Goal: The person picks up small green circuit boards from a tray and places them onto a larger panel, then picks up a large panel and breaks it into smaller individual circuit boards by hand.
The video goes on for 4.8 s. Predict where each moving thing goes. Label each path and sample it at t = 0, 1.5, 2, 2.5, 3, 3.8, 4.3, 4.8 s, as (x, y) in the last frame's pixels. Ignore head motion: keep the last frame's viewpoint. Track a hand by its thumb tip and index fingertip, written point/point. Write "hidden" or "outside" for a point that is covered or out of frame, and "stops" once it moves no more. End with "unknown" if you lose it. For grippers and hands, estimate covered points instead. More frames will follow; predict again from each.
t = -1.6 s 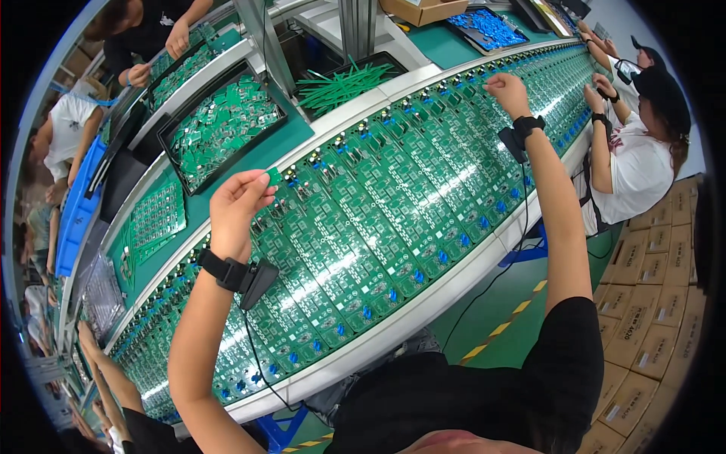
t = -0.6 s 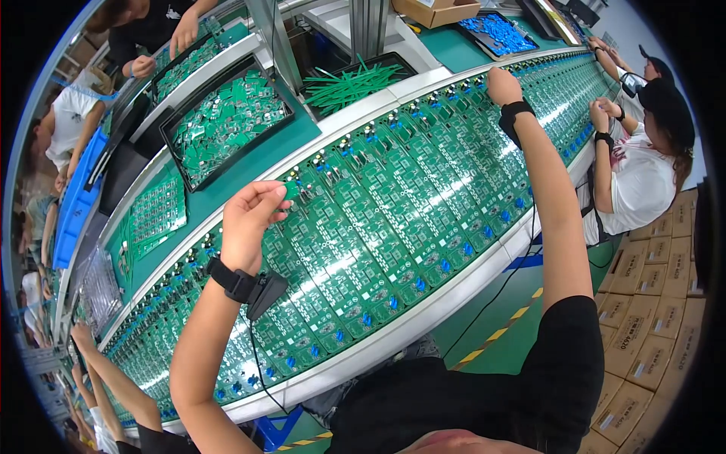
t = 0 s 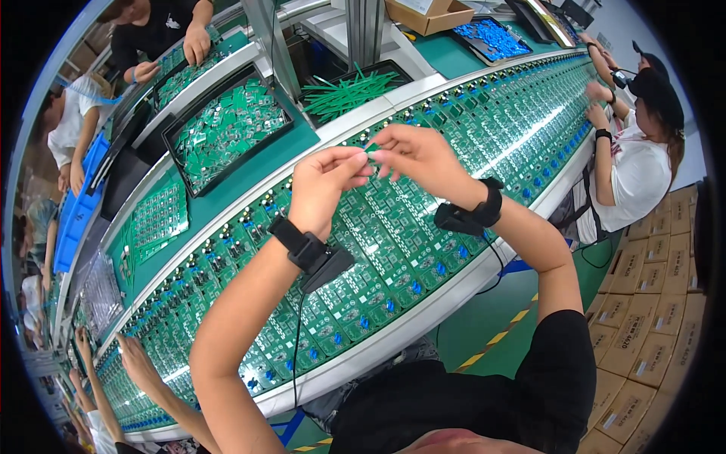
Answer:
small green circuit board: (372, 151) (499, 92) (498, 90) hidden hidden hidden hidden hidden
small green circuit board: hidden hidden (232, 141) (252, 130) (366, 146) (498, 87) (494, 87) hidden
left hand: (354, 156)/(358, 153) (242, 150)/(234, 144) (236, 141)/(232, 138) (247, 127)/(248, 127) (355, 151)/(361, 155) (384, 338)/(390, 337) (391, 370)/(395, 364) (388, 346)/(387, 337)
right hand: (384, 149)/(376, 145) (503, 91)/(501, 90) (502, 92)/(499, 89) (497, 87)/(497, 84) (406, 138)/(395, 124) (501, 92)/(499, 86) (499, 92)/(497, 90) (499, 78)/(497, 74)

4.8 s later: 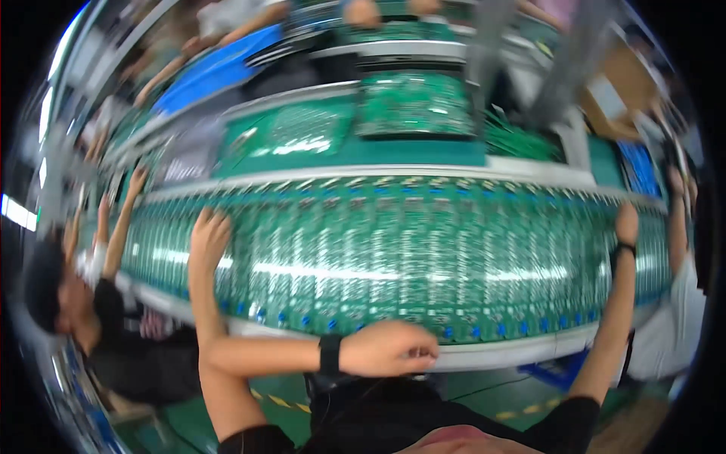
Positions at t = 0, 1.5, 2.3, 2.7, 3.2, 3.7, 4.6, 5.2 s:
large green circuit board panel: (304, 129) (318, 136) (323, 179) (413, 302) (394, 279) (379, 270) stops
left hand: (429, 360)/(431, 354) (302, 160)/(324, 110) (335, 225)/(318, 89) (396, 324)/(393, 260) (399, 279)/(404, 269) (380, 269)/(384, 257) (379, 274)/(382, 261) (381, 276)/(385, 261)
right hand: (619, 205)/(619, 201) (498, 333)/(496, 337) (440, 336)/(478, 299) (415, 329)/(422, 310) (420, 292)/(411, 281) (403, 279)/(396, 271) (397, 275)/(390, 274) (402, 273)/(393, 272)

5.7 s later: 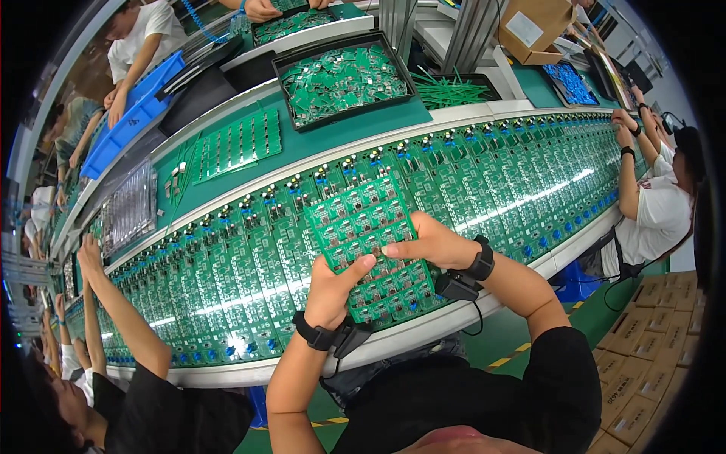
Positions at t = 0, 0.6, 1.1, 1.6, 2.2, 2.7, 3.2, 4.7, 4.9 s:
large green circuit board panel: (370, 250) (382, 262) (422, 216) (418, 217) (407, 242) (401, 267) (405, 279) (409, 298) (412, 300)
green circuit panel section: hidden hidden (336, 259) (371, 248) hidden hidden hidden hidden hidden
left hand: (372, 256)/(367, 237) (379, 254)/(378, 240) (339, 239)/(340, 231) (373, 254)/(350, 216) (368, 249)/(365, 224) (368, 255)/(367, 265) (356, 246)/(359, 253) (369, 250)/(386, 271) (360, 254)/(381, 273)
right hand: (385, 249)/(371, 242) (389, 236)/(378, 234) (425, 186)/(412, 186) (426, 178)/(413, 180) (409, 210)/(395, 204) (395, 250)/(380, 238) (390, 249)/(379, 244) (390, 273)/(394, 284) (392, 273)/(393, 286)

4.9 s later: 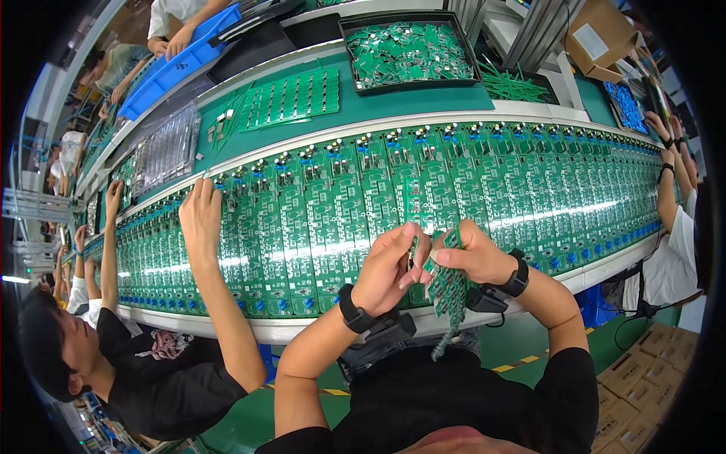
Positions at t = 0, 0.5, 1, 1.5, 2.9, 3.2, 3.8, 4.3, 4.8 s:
large green circuit board panel: (448, 281) (443, 262) (441, 261) (448, 266) (439, 280) (436, 279) (431, 258) (443, 256) (452, 253)
handful of small green circuit boards: (408, 263) (405, 252) (398, 241) (399, 241) (398, 255) (398, 243) (404, 248) (398, 239) (402, 241)
left hand: (406, 225)/(423, 248) (407, 214)/(422, 233) (415, 223)/(415, 233) (413, 213)/(413, 221) (406, 221)/(409, 242) (381, 200)/(410, 213) (411, 211)/(419, 235) (387, 203)/(413, 228) (421, 222)/(420, 233)
right hand: (434, 251)/(431, 263) (432, 230)/(440, 234) (438, 221)/(434, 225) (439, 205)/(425, 215) (434, 219)/(421, 242) (417, 235)/(422, 247) (427, 222)/(432, 227) (426, 223)/(432, 227) (433, 204)/(429, 215)

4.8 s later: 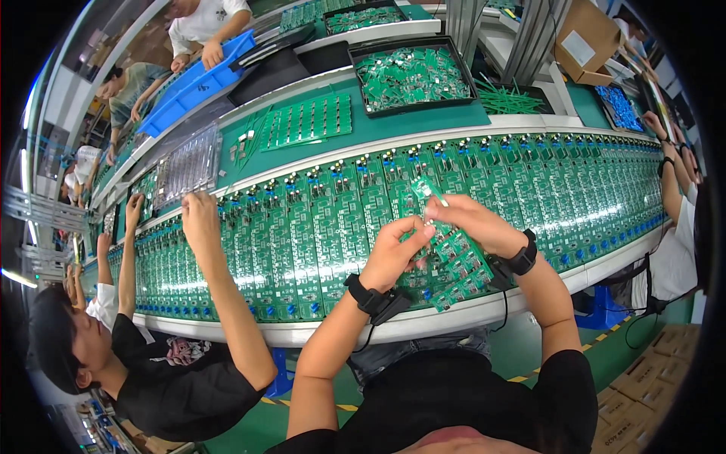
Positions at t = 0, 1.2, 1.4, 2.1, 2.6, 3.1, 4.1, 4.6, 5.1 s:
large green circuit board panel: (454, 250) (457, 167) (465, 159) (310, 116) (324, 113) stops
green circuit panel section: hidden hidden hidden hidden hidden hidden (438, 225) (429, 213) (435, 214)
handful of small green circuit boards: (411, 243) (397, 237) (399, 235) (409, 237) (359, 218) (354, 219) (363, 220) (386, 225) (392, 229)
left hand: (427, 226)/(426, 236) (394, 209)/(396, 228) (396, 207)/(398, 227) (407, 211)/(409, 228) (342, 192)/(352, 188) (338, 195)/(343, 188) (352, 189)/(365, 186) (402, 202)/(407, 207) (413, 205)/(412, 213)
right hand: (436, 209)/(433, 220) (472, 179)/(461, 194) (486, 169)/(478, 186) (345, 110)/(317, 101) (382, 142)/(364, 128) (420, 257)/(435, 231) (436, 243)/(437, 204) (446, 209)/(434, 203) (432, 209)/(424, 214)

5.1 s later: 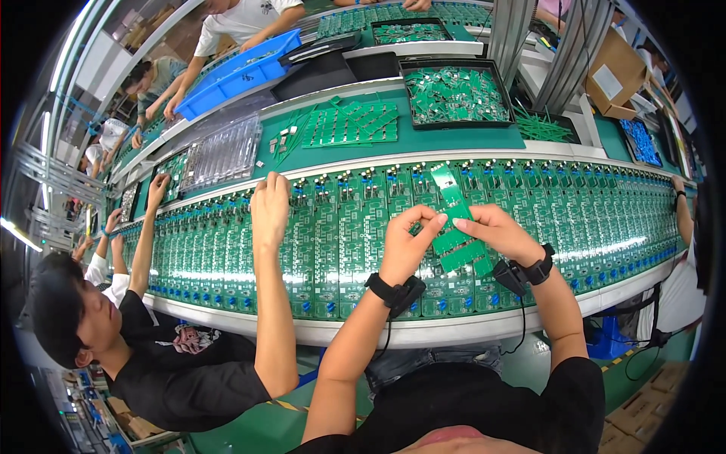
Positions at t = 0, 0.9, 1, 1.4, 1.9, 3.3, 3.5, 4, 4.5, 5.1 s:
green circuit panel section: (461, 227) (469, 223) (465, 221) (463, 225) (468, 222) (473, 214) (482, 210) (465, 197) (465, 197) (462, 190)
handful of small green circuit boards: (419, 237) (428, 246) (434, 250) (427, 242) (432, 242) (437, 246) (440, 247) (438, 247) (438, 246) (430, 238)
left hand: (441, 216)/(439, 224) (435, 212)/(443, 228) (444, 219)/(448, 234) (449, 225)/(447, 240) (455, 229)/(452, 240) (443, 220)/(449, 226) (449, 223)/(457, 229) (447, 225)/(446, 231) stops
right hand: (459, 221)/(450, 226) (468, 207)/(460, 222) (462, 212)/(458, 224) (457, 219)/(450, 228) (465, 217)/(457, 225) (480, 203)/(471, 220) (485, 201)/(478, 215) (464, 222)/(462, 227) (467, 217)/(462, 227) (465, 227)/(467, 233)

